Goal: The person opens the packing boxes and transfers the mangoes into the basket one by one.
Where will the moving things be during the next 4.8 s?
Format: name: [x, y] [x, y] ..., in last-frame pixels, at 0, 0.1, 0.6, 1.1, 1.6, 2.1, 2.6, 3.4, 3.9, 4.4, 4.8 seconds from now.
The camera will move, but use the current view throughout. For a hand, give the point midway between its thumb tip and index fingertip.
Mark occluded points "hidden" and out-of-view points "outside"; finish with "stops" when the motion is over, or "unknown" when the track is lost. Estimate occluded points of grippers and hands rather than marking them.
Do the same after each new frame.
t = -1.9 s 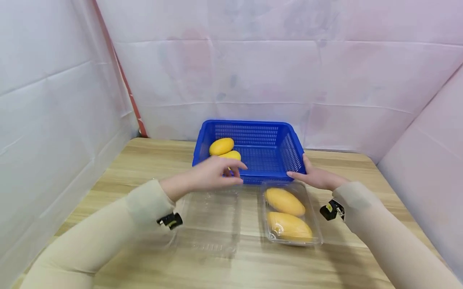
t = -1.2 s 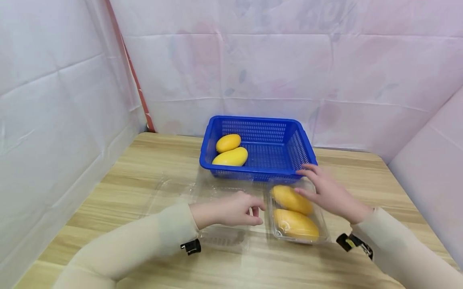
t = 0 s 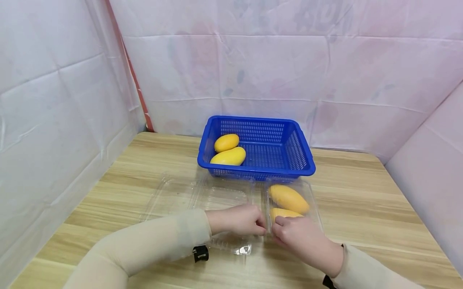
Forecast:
left hand: [272, 239] [272, 240] [270, 241] [272, 240] [277, 223] [277, 221] [274, 222] [271, 202] [269, 194] stops
right hand: [287, 239] [287, 238] [286, 236] [284, 238] [290, 236] [290, 236] [293, 229] [282, 240] [279, 184] [273, 179] [275, 181]

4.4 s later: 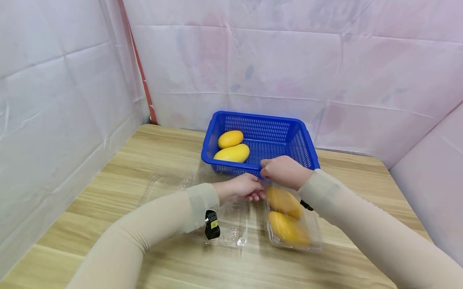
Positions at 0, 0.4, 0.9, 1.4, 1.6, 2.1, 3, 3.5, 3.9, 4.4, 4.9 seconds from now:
clear plastic clamshell box: [292, 215] [291, 216] [291, 219] [286, 212] [284, 212] [283, 214] [284, 213] [293, 213] [299, 214] [301, 215] [302, 216]
left hand: [273, 192] [273, 194] [273, 196] [264, 193] [261, 194] [264, 195] [219, 149] stops
right hand: [276, 179] [279, 180] [282, 180] [299, 167] [305, 165] [320, 163] [317, 164] [333, 165] [349, 173] [350, 187] [345, 195]

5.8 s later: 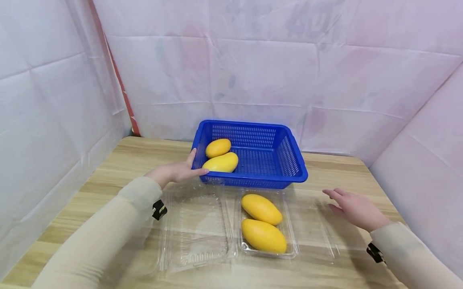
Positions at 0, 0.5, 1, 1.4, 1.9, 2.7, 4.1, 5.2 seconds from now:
yellow-orange mango: [262, 209] [262, 209] [262, 209] [261, 207] [260, 207] [261, 207] [266, 204] [267, 198]
right hand: [337, 202] [295, 198] [272, 210] [266, 207] [265, 209] [266, 210] [273, 206] [276, 200]

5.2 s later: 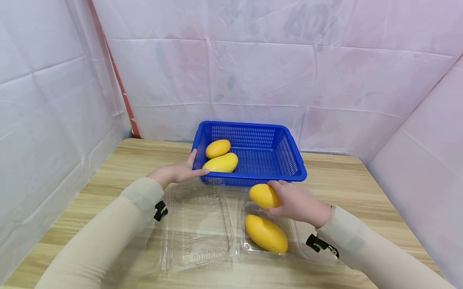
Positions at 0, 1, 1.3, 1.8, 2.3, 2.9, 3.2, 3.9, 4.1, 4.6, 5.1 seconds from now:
yellow-orange mango: [268, 197] [269, 192] [271, 190] [271, 188] [273, 185] [273, 182] [273, 180] [271, 176] [271, 175] [272, 170] [273, 169]
right hand: [276, 199] [278, 194] [280, 192] [280, 190] [282, 187] [282, 184] [282, 182] [280, 177] [279, 176] [281, 171] [283, 170]

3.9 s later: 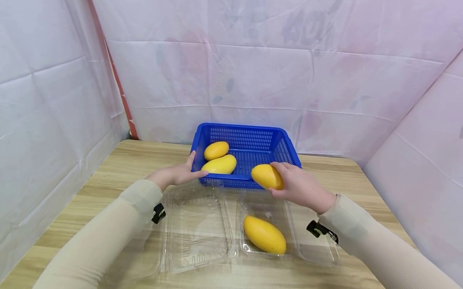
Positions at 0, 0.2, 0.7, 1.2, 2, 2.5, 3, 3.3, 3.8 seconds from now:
yellow-orange mango: [270, 177] [270, 177] [271, 172] [272, 170] [271, 166] [270, 163] [267, 160] [268, 157] [269, 150]
right hand: [278, 179] [278, 178] [280, 173] [281, 171] [279, 167] [278, 165] [275, 160] [276, 156] [277, 151]

